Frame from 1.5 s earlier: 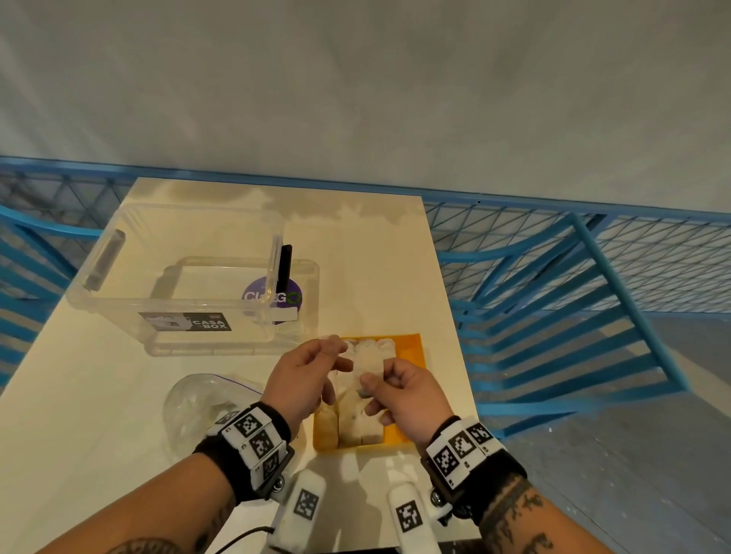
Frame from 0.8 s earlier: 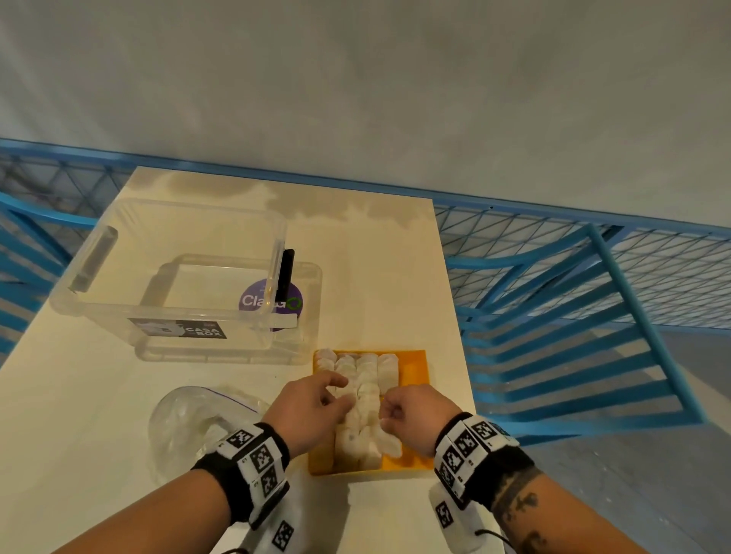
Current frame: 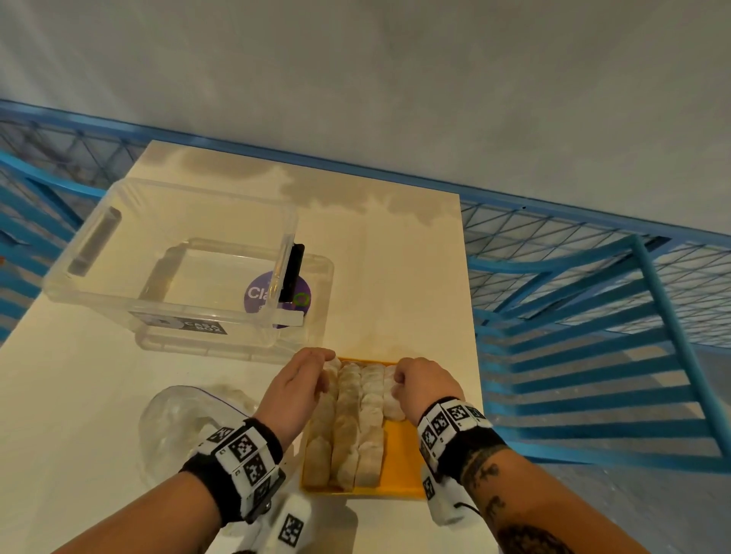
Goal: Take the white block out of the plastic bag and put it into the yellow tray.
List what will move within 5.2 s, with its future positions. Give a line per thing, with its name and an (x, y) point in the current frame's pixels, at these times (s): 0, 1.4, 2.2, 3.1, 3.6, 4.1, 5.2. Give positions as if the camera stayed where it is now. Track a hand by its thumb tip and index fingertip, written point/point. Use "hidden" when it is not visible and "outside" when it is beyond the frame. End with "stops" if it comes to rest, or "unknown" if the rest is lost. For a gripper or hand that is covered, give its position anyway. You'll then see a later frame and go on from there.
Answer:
clear plastic zip bag: (188, 430) (188, 430) (188, 430) (224, 462) (213, 453) (224, 468) (194, 428)
white block: (393, 408) (394, 474) (394, 417) (389, 424) stops
left hand: (316, 352)/(336, 356) (319, 420)/(319, 392) (319, 419)/(322, 393) (179, 439)/(174, 435) (186, 454)/(183, 450) (238, 447)/(235, 434) (266, 388)/(272, 420)
right hand: (398, 382)/(397, 377) (408, 460)/(401, 458) (405, 401)/(402, 386) (240, 468)/(266, 409) (253, 427)/(263, 426) (260, 433)/(270, 432) (276, 422)/(286, 408)

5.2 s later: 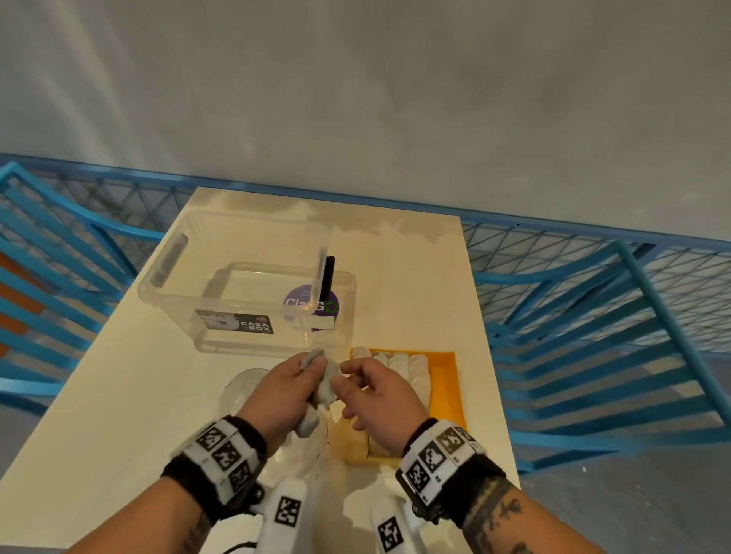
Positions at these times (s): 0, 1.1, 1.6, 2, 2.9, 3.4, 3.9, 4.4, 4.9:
white block: (328, 382) (401, 368) (428, 352) (426, 356) (421, 404) (422, 406) (422, 406) (422, 406) hidden
white block: hidden hidden (398, 378) (402, 377) (349, 376) (382, 360) (401, 375) (434, 446) (424, 415)
white block: (307, 423) (391, 401) (383, 396) (391, 400) (339, 402) (362, 395) (367, 424) (353, 409) (368, 393)
left hand: (321, 355)/(326, 380) (391, 332)/(405, 362) (406, 343)/(400, 356) (418, 349)/(419, 357) (335, 345)/(345, 372) (367, 353)/(376, 357) (389, 368)/(387, 375) (352, 357)/(359, 379) (368, 369)/(365, 373)
right hand: (333, 375)/(338, 369) (411, 358)/(408, 361) (431, 342)/(426, 345) (433, 358)/(434, 343) (432, 388)/(418, 386) (419, 341)/(418, 344) (412, 364)/(413, 363) (444, 437)/(431, 438) (434, 392)/(419, 393)

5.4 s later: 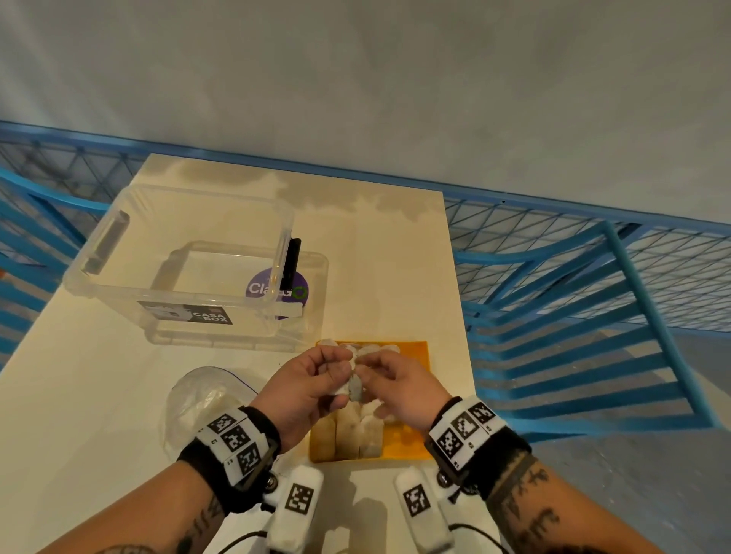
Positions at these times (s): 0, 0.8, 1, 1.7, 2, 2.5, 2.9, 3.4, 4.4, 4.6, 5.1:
clear plastic zip bag: (206, 406) (206, 406) (206, 406) (206, 406) (206, 406) (206, 406) (206, 406) (217, 426) (230, 442) (232, 436) (230, 416)
white block: (353, 380) (357, 369) (364, 385) (401, 429) (397, 439) (395, 426) (393, 425) (391, 424) (391, 424) (391, 424) hidden
left hand: (350, 368)/(350, 358) (352, 369)/(359, 369) (366, 384)/(359, 371) (328, 385)/(329, 361) (317, 396)/(320, 362) (320, 393)/(321, 357) (223, 378)/(226, 340) (160, 442)/(150, 412) (243, 427)/(249, 416) (228, 409)/(237, 414) (148, 385)/(156, 396)
right hand: (357, 366)/(355, 364) (356, 393)/(372, 388) (369, 374)/(374, 357) (406, 422)/(400, 418) (405, 425)/(400, 423) (406, 399)/(400, 395) (313, 409)/(317, 394) (261, 401)/(264, 382) (268, 406)/(259, 391) (275, 404)/(268, 378) (271, 391)/(262, 377)

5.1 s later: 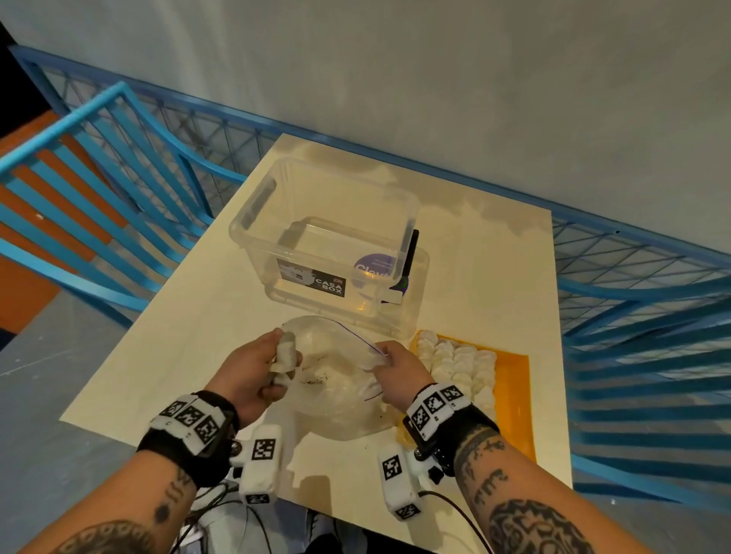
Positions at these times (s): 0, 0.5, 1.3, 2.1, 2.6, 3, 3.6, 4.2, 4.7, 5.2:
clear plastic zip bag: (331, 379) (328, 355) (320, 338) stops
white block: (286, 353) (287, 366) (456, 346) (529, 350) (534, 355) (545, 366) (511, 409) (495, 438) (486, 445) (487, 444)
white block: hidden hidden hidden hidden hidden hidden (454, 375) (420, 369) (408, 383) (495, 360)
left hand: (284, 332)/(291, 344) (301, 334)/(303, 342) (445, 306)/(447, 335) (504, 344)/(504, 352) (510, 343)/(516, 359) (520, 338)/(513, 367) (480, 373)/(470, 381) (432, 367)/(419, 367) (420, 382)/(404, 384) (509, 385)/(500, 341)
right hand: (378, 365)/(369, 351) (349, 389)/(352, 345) (459, 354)/(463, 355) (535, 352)/(537, 346) (537, 366)/(553, 344) (526, 370)/(523, 361) (509, 401)/(499, 398) (495, 428)/(495, 425) (499, 425)/(491, 422) (497, 361)/(500, 367)

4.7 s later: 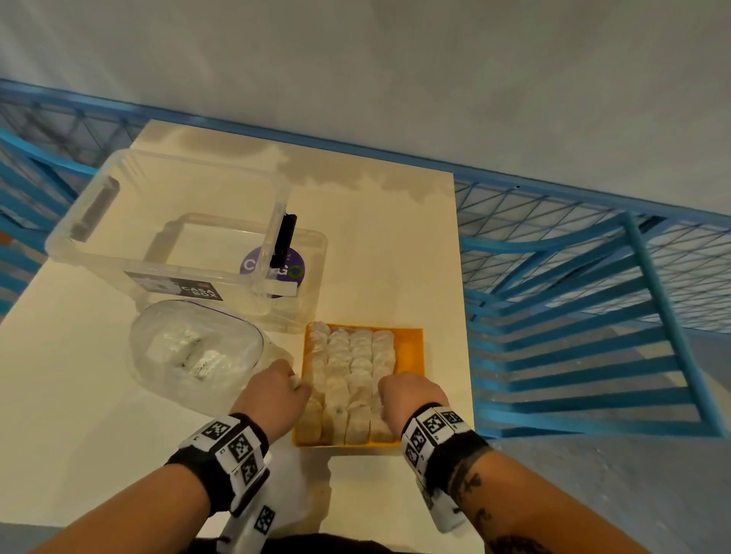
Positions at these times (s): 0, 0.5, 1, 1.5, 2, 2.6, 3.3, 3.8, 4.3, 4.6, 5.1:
white block: (296, 382) (368, 346) (397, 337) (412, 345) (401, 355) (406, 355) hidden hidden (403, 328) stops
white block: hidden hidden hidden hidden hidden hidden (353, 358) (389, 344) (411, 377) (406, 369) (400, 338)
left hand: (306, 379)/(290, 384) (383, 369)/(374, 324) (379, 323)/(391, 330) (402, 341)/(405, 343) (395, 359)/(394, 363) (342, 350)/(337, 364) (343, 356)/(359, 342) (387, 348)/(389, 333) (323, 356)/(322, 339) (302, 375)/(307, 343) (306, 368)/(307, 339)
right hand: (396, 405)/(390, 402) (362, 349)/(371, 352) (416, 330)/(415, 327) (426, 335)/(425, 333) (410, 344)/(411, 338) (411, 346)/(406, 345) (384, 328)/(386, 326) (404, 345)/(410, 347) (419, 366)/(412, 365) (413, 362)/(410, 357) (369, 400)/(368, 389)

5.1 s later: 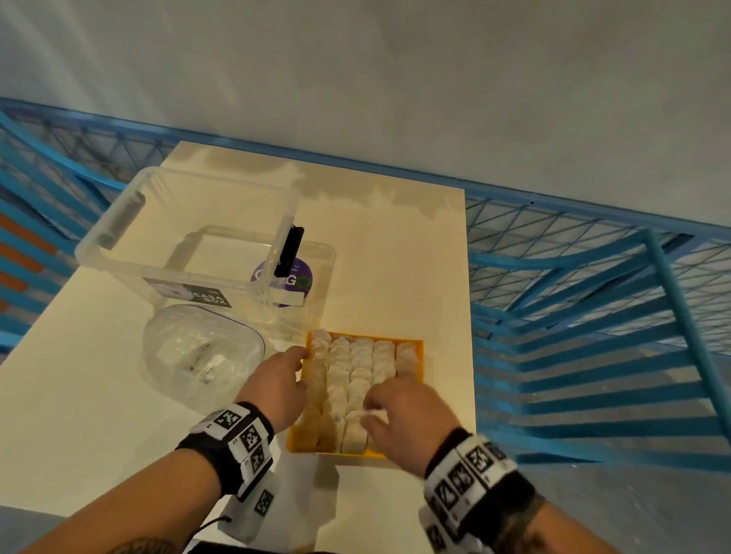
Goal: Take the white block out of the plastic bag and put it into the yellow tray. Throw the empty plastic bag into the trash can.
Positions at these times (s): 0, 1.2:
clear plastic zip bag: (202, 355) (175, 369)
left hand: (305, 376)/(308, 347) (168, 336)/(169, 330)
right hand: (363, 410)/(363, 399) (194, 371)/(205, 348)

